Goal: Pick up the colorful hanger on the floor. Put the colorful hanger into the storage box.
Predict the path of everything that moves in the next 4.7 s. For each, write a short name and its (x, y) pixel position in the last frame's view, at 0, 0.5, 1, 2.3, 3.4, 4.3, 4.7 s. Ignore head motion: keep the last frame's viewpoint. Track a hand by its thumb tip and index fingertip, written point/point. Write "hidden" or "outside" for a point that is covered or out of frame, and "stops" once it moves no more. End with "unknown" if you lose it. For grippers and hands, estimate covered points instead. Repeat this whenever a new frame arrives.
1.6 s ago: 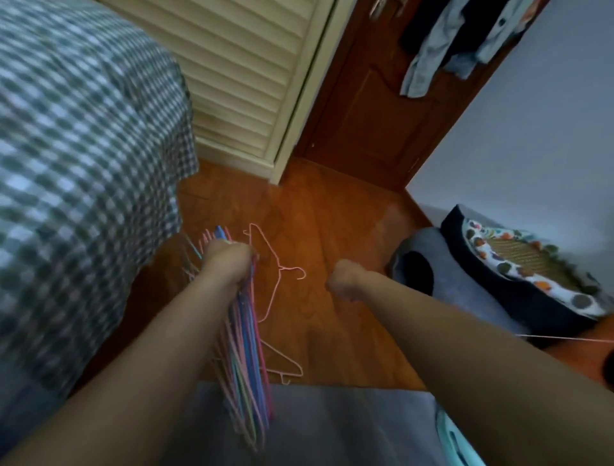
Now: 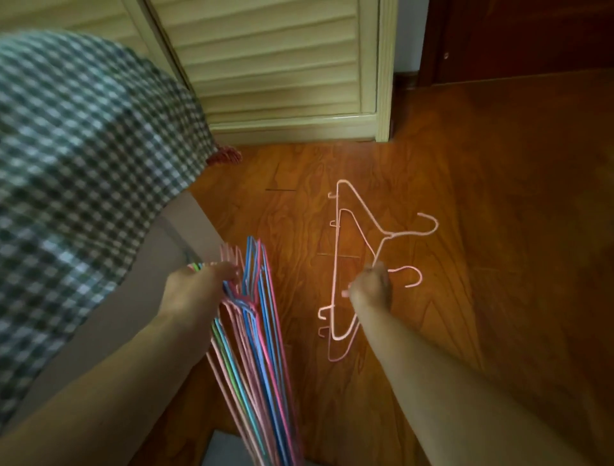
bunch of colorful hangers: (251, 351) (275, 340) (212, 398) (212, 413) hidden hidden hidden
light pink hanger: (357, 252) (362, 276) (367, 304) (268, 378) hidden hidden hidden
light pink hanger: (355, 279) (355, 279) (371, 294) (272, 365) hidden hidden hidden
left hand: (236, 272)/(236, 271) (243, 270)/(243, 266) (211, 322)/(211, 326) (209, 344)/(220, 325) unknown

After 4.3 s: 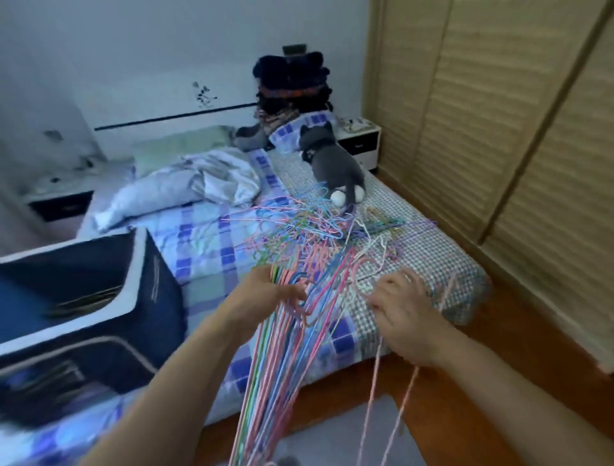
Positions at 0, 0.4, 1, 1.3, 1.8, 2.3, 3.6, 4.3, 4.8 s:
bunch of colorful hangers: (288, 356) (153, 393) (50, 336) (66, 265) (53, 215) outside (94, 284) (95, 284) (102, 303)
light pink hanger: (398, 370) (216, 382) hidden hidden hidden hidden hidden hidden hidden
left hand: (300, 298)/(300, 293) (164, 310)/(166, 317) (56, 230)/(72, 238) (49, 173)/(70, 180) outside/(12, 210) outside (7, 320)/(21, 319) (4, 329)/(14, 326) (6, 335)/(15, 332)
right hand: (379, 307)/(381, 314) (188, 331)/(185, 338) (53, 299)/(63, 291) (48, 236)/(64, 237) (49, 240)/(36, 241) (10, 304)/(16, 312) (60, 315)/(73, 318) (63, 313)/(77, 314) (70, 333)/(85, 324)

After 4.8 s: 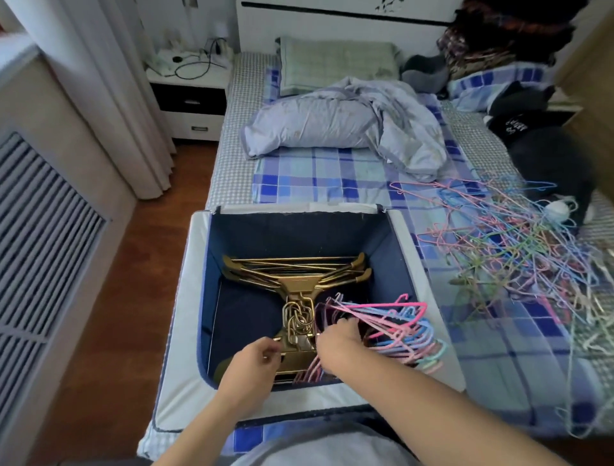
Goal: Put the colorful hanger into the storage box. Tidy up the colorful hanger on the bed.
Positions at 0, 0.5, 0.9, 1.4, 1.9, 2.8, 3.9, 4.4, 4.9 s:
bunch of colorful hangers: (384, 336) (372, 344) stops
pale green hanger: (583, 370) (583, 370) (583, 370) (583, 370) (574, 372) outside (536, 353) (532, 355) (544, 337)
green hanger: hidden (493, 255) (493, 255) (493, 255) (493, 255) (493, 255) (493, 255) (493, 256) (532, 251)
left hand: (276, 352)/(285, 349) (303, 334)/(311, 331) (438, 286)/(455, 286) (550, 349)/(553, 349) (544, 359)/(550, 360) outside (592, 328)/(591, 337) (571, 347)/(578, 333) (588, 334)/(604, 308)
right hand: (334, 360)/(334, 340) (427, 298)/(416, 295) (513, 299)/(502, 303) outside outside outside (553, 249)/(545, 249) (539, 234)/(536, 236) (573, 236)/(571, 240)

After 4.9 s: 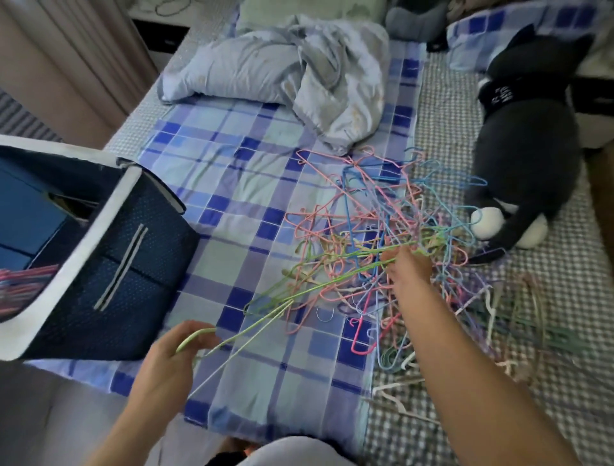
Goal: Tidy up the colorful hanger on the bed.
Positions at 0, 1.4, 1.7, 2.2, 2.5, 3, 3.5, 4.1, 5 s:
pale green hanger: (230, 354) (187, 351) (206, 334) (214, 329) (264, 305) (277, 313) (267, 280) (238, 302) (239, 348)
green hanger: (369, 261) (373, 223) (424, 203) (385, 215) (287, 265) (361, 214) (273, 275) (245, 305) (243, 344)
light blue hanger: hidden (386, 362) (386, 362) (386, 362) (386, 362) (386, 362) (386, 362) (386, 362) (401, 365)
left hand: (188, 360)/(221, 338) (170, 298)/(177, 278) (184, 259)/(190, 244) (214, 240)/(226, 243) (207, 194)/(214, 195) (230, 219)/(239, 214) (202, 179)/(209, 171) (213, 298)/(225, 286) (225, 330)/(239, 323)
right hand: (398, 252)/(387, 256) (428, 226)/(427, 209) (476, 195)/(448, 191) (435, 202)/(411, 166) (281, 301)/(255, 261) (372, 228)/(372, 189) (289, 332)/(272, 285) (429, 365)/(429, 365) (457, 338)/(445, 337)

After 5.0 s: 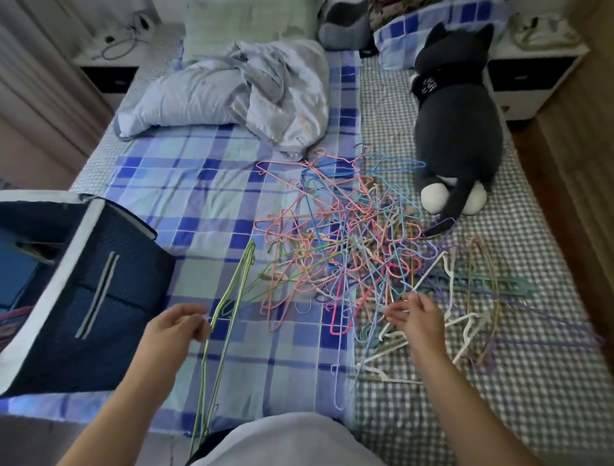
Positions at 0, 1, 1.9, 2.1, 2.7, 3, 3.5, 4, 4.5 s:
pale green hanger: (216, 341) (181, 323) (128, 336) (129, 336) (139, 354) (146, 346) (161, 324) (191, 310) (198, 324)
green hanger: (223, 341) (183, 323) (132, 332) (133, 332) (145, 346) (151, 343) (166, 322) (195, 310) (201, 324)
light blue hanger: (363, 327) (199, 302) (138, 334) (139, 335) (153, 347) (159, 343) (175, 319) (200, 315) (203, 334)
green hanger: (293, 269) (293, 269) (293, 269) (293, 269) (296, 272) (291, 274) (290, 261) (220, 234) (214, 240)
left hand: (197, 324)/(209, 316) (186, 242)/(197, 230) (123, 311)/(135, 301) (118, 316)/(133, 306) (128, 323)/(141, 311) (131, 320)/(146, 308) (149, 290)/(159, 277) (175, 211)/(197, 223) (191, 224)/(207, 232)
right hand: (410, 296)/(401, 298) (182, 282)/(190, 245) (301, 258)/(299, 258) (292, 248)/(288, 250) (336, 248)/(353, 241) (337, 246)/(335, 247) (316, 243)/(303, 240) (195, 284)/(184, 275) (188, 319)/(168, 306)

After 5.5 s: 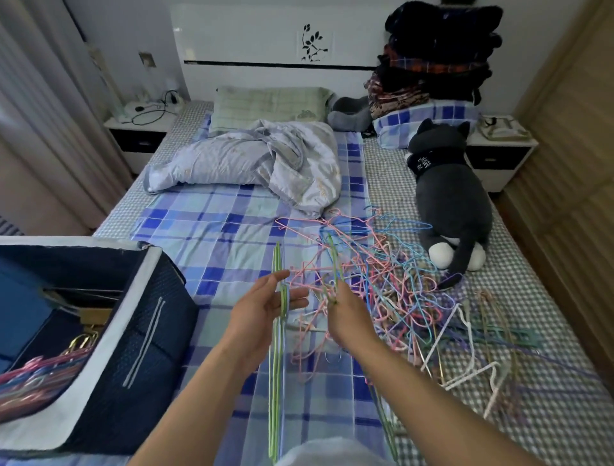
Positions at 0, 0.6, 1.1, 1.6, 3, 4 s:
pale green hanger: (275, 356) (291, 357) (286, 353) (318, 363) (305, 406) (313, 351)
green hanger: (278, 356) (295, 357) (289, 353) (322, 363) (310, 406) (318, 351)
light blue hanger: (284, 356) (302, 362) (297, 362) (326, 356) (330, 407) (333, 354)
green hanger: (355, 331) (310, 362) (306, 373) (333, 353) (339, 397) (352, 333)
left hand: (273, 280)/(288, 274) (293, 290)/(300, 274) (291, 298)/(304, 284) (307, 345)/(307, 323) (279, 351)/(282, 330) (345, 334)/(331, 304)
right hand: (337, 300)/(336, 280) (293, 337)/(279, 303) (287, 346)/(276, 338) (424, 342)/(425, 336) (431, 377)/(433, 378) (349, 372)/(336, 343)

